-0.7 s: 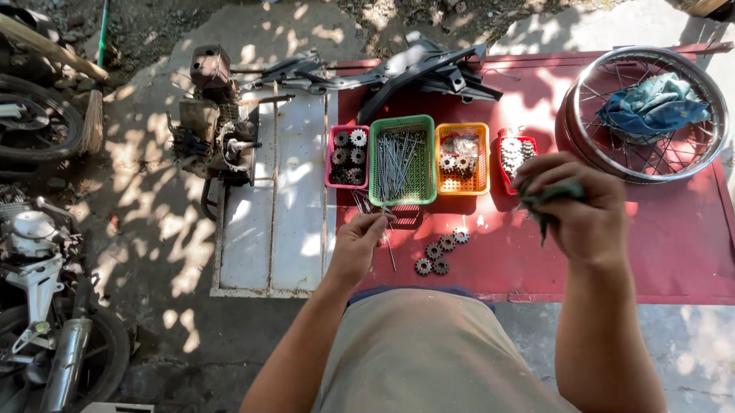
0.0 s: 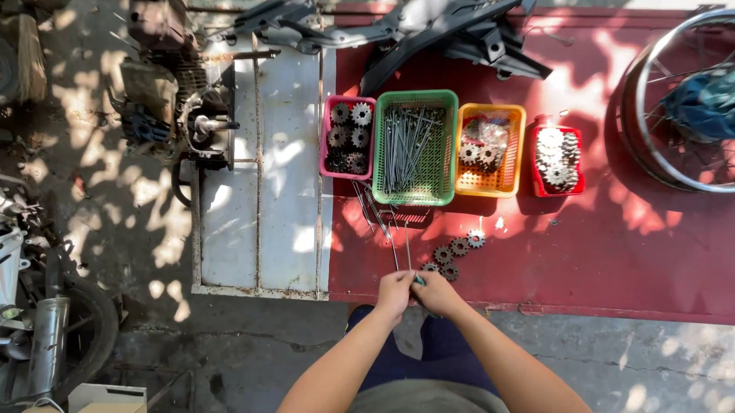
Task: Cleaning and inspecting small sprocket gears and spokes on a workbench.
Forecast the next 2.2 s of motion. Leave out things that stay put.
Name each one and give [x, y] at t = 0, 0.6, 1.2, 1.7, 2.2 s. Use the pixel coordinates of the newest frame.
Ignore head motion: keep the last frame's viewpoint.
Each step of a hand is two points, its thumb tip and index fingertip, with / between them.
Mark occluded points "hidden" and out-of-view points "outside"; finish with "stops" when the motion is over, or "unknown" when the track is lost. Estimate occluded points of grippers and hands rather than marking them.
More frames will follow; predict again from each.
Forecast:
dark green rag: [420, 280] [401, 214] [401, 250] [433, 240] [494, 286]
thin metal spoke: [408, 252] [388, 207] [388, 241] [432, 282] [466, 307]
left hand: [414, 272]/[419, 275] [371, 203]/[373, 204] [394, 241]/[393, 243] [429, 272]/[439, 275] [468, 319]/[485, 327]
right hand: [410, 287]/[412, 294] [392, 216]/[397, 223] [388, 247]/[390, 249] [433, 240]/[430, 232] [484, 273]/[480, 273]

